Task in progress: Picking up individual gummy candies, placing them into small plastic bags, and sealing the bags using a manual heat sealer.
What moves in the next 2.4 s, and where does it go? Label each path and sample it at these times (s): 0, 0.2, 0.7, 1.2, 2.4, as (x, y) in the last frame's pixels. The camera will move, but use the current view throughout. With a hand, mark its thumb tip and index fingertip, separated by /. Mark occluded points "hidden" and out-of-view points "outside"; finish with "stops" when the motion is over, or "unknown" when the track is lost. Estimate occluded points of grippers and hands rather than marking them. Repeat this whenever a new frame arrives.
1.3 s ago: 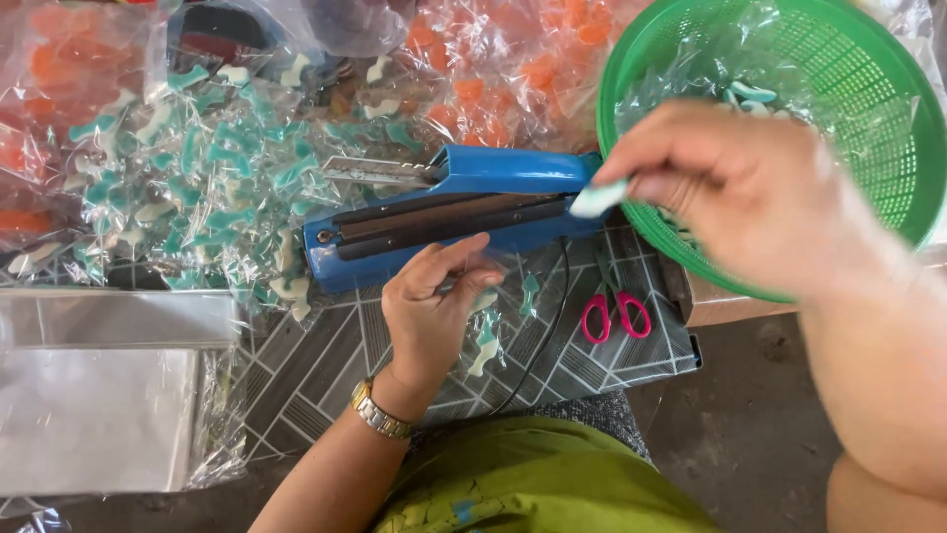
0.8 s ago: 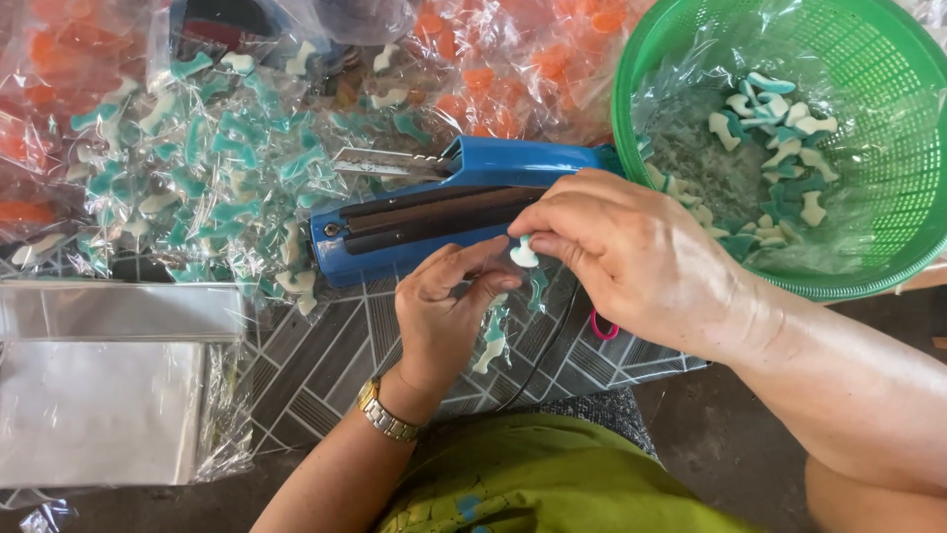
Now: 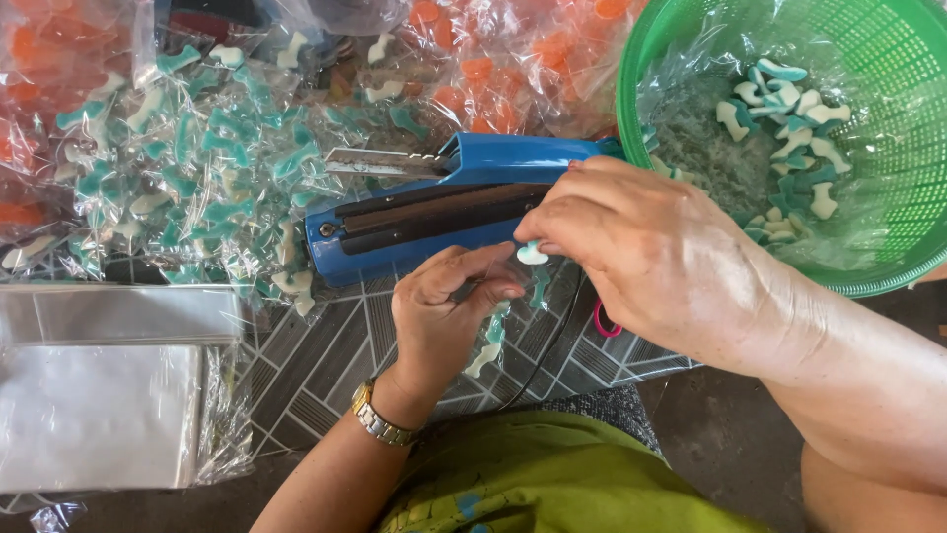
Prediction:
teal and white gummy candy: (531, 253) (527, 259) (535, 264) (498, 271) hidden
left hand: (520, 285)/(511, 251) (522, 288)/(511, 255) (518, 285)/(505, 251) (506, 279)/(496, 252) (484, 293)/(479, 302)
right hand: (561, 228)/(529, 230) (574, 244)/(528, 241) (584, 248)/(538, 250) (507, 286)/(505, 271) (501, 266)/(506, 271)

